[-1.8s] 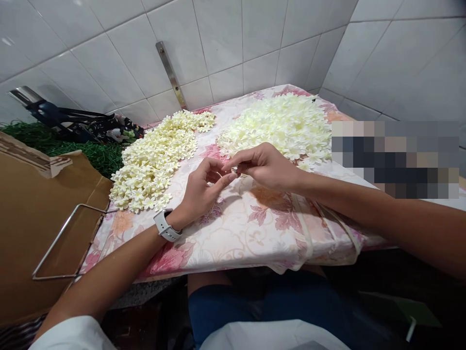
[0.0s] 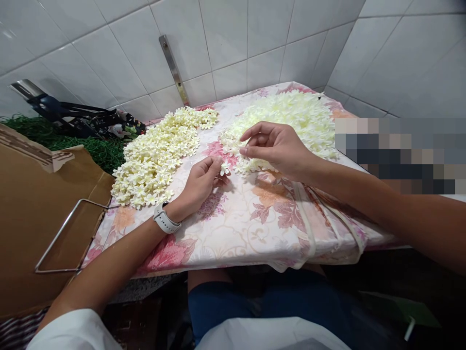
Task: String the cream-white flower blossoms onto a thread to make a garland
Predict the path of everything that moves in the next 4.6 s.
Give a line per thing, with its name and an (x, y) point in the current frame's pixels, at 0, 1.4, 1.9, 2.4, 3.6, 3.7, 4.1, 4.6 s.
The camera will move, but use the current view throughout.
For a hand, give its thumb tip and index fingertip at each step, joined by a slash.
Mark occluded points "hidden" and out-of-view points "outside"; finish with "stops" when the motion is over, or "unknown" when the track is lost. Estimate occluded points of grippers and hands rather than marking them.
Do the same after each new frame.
left hand: (227, 158)/(223, 171) (190, 164)/(188, 157) (185, 157)/(187, 149) (188, 159)/(184, 166) (231, 168)/(225, 169) (231, 169)/(225, 172) (222, 155)/(224, 166) (228, 168)/(222, 173)
right hand: (236, 154)/(243, 145) (235, 168)/(226, 154) (233, 163)/(234, 154) (223, 190)/(221, 184) (231, 166)/(231, 169) (232, 169)/(229, 171) (229, 160)/(229, 168) (223, 176)/(230, 171)

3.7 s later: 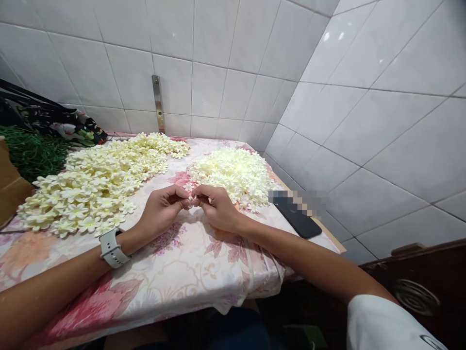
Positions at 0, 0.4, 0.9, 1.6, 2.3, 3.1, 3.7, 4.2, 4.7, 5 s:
cream-white flower blossom: (193, 199) (190, 195) (192, 200) (190, 198) (189, 207) (188, 208) (189, 209) (187, 207) (189, 200) (186, 208)
left hand: (197, 202)/(191, 204) (192, 189)/(190, 198) (194, 201)/(187, 204) (191, 199)/(188, 205) (195, 202)/(189, 204) (196, 209)/(190, 204) (196, 212)/(191, 202) (194, 206)/(184, 204) (193, 196)/(189, 198) (193, 201)/(189, 207)
right hand: (197, 202)/(194, 203) (196, 194)/(194, 200) (188, 207)/(195, 204) (192, 205)/(197, 202) (187, 213)/(198, 207) (186, 212)/(206, 218) (188, 214)/(201, 219) (185, 229)/(200, 231) (193, 199)/(201, 207) (189, 207)/(196, 216)

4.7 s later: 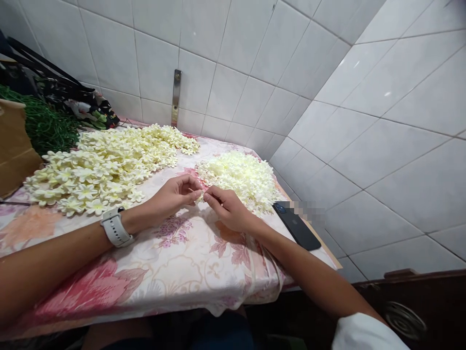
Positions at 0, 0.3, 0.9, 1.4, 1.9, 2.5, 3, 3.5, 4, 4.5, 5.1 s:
cream-white flower blossom: (202, 195) (199, 203) (203, 208) (204, 196) (203, 207) (208, 196) (211, 197) (204, 196) (202, 197) (202, 196) (202, 192)
left hand: (209, 192)/(202, 194) (209, 197)/(200, 203) (214, 205)/(202, 208) (209, 199)/(199, 203) (211, 211)/(196, 211) (211, 204)/(203, 204) (215, 200)/(206, 209) (211, 193)/(204, 200) (209, 197)/(200, 201) stops
right hand: (206, 195)/(212, 204) (203, 203)/(207, 212) (206, 208)/(212, 215) (205, 193)/(210, 202) (205, 210)/(210, 210) (207, 196)/(212, 203) (203, 199)/(213, 199) (206, 192)/(206, 199) (202, 204)/(203, 194) (200, 203)/(201, 199) (204, 197)/(207, 197)

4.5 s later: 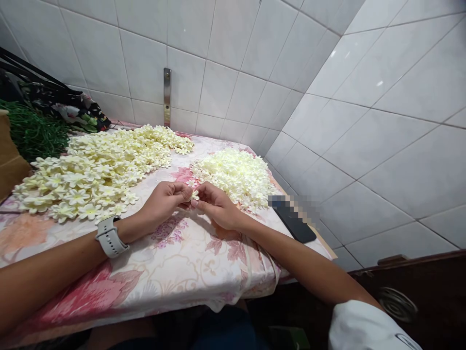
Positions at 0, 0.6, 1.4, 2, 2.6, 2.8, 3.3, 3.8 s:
cream-white flower blossom: (194, 195) (195, 191) (191, 185) (192, 196) (196, 191) (195, 190) (199, 195) (199, 190)
left hand: (200, 191)/(191, 204) (202, 194)/(194, 201) (194, 183)/(192, 199) (200, 187)/(188, 205) (200, 188)/(191, 200) stops
right hand: (192, 203)/(195, 199) (197, 196)/(201, 196) (195, 199)/(196, 202) (192, 202)/(202, 211) (195, 199)/(205, 207) (193, 202)/(196, 192) (196, 200)/(194, 197) (200, 192)/(195, 202)

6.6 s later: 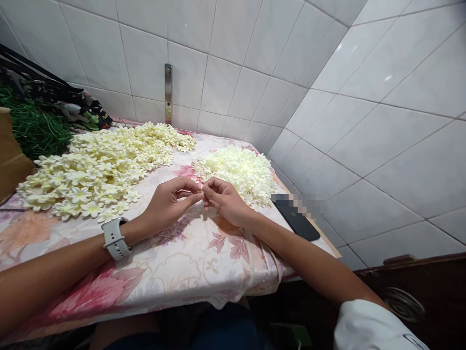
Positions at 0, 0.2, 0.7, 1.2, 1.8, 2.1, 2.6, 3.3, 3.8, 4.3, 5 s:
cream-white flower blossom: (203, 193) (202, 193) (201, 196) (200, 193) (194, 198) (198, 195) (202, 193) (197, 194) (200, 193) (205, 183) (217, 181)
left hand: (204, 195)/(202, 193) (205, 197)/(201, 192) (201, 199)/(199, 197) (201, 193)/(197, 193) (202, 187)/(195, 191) (190, 176)/(184, 179) (203, 192)/(203, 188) (197, 190)/(194, 194) (203, 192)/(200, 192) (199, 174)/(188, 177) (224, 185)/(212, 180)
right hand: (203, 187)/(205, 192) (204, 188)/(205, 194) (201, 193)/(205, 200) (205, 190)/(205, 198) (198, 193)/(201, 196) (201, 193)/(203, 187) (202, 189)/(206, 187) (199, 195)/(203, 191) (200, 192)/(205, 189) (208, 188)/(212, 182) (222, 184)/(221, 184)

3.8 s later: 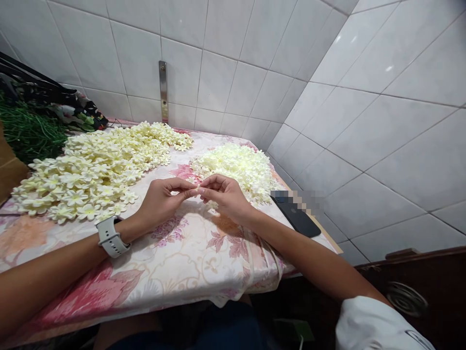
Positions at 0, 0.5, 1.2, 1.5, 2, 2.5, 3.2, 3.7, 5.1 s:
cream-white flower blossom: (197, 193) (202, 182) (214, 179) (221, 182) (216, 185) stops
left hand: (200, 191)/(197, 191) (195, 173)/(184, 176) (221, 184)/(210, 178) (222, 183)/(215, 183) (222, 184)/(213, 191) (223, 183)/(216, 185) (220, 180)/(210, 189) (223, 183)/(216, 185) (218, 179)/(208, 191)
right hand: (197, 192)/(202, 188) (205, 187)/(209, 181) (219, 182)/(218, 183) (217, 183)/(223, 182) (215, 186)/(220, 185) (216, 181)/(223, 189) (217, 181)/(221, 184) (213, 174)/(223, 183) (215, 176)/(222, 186)

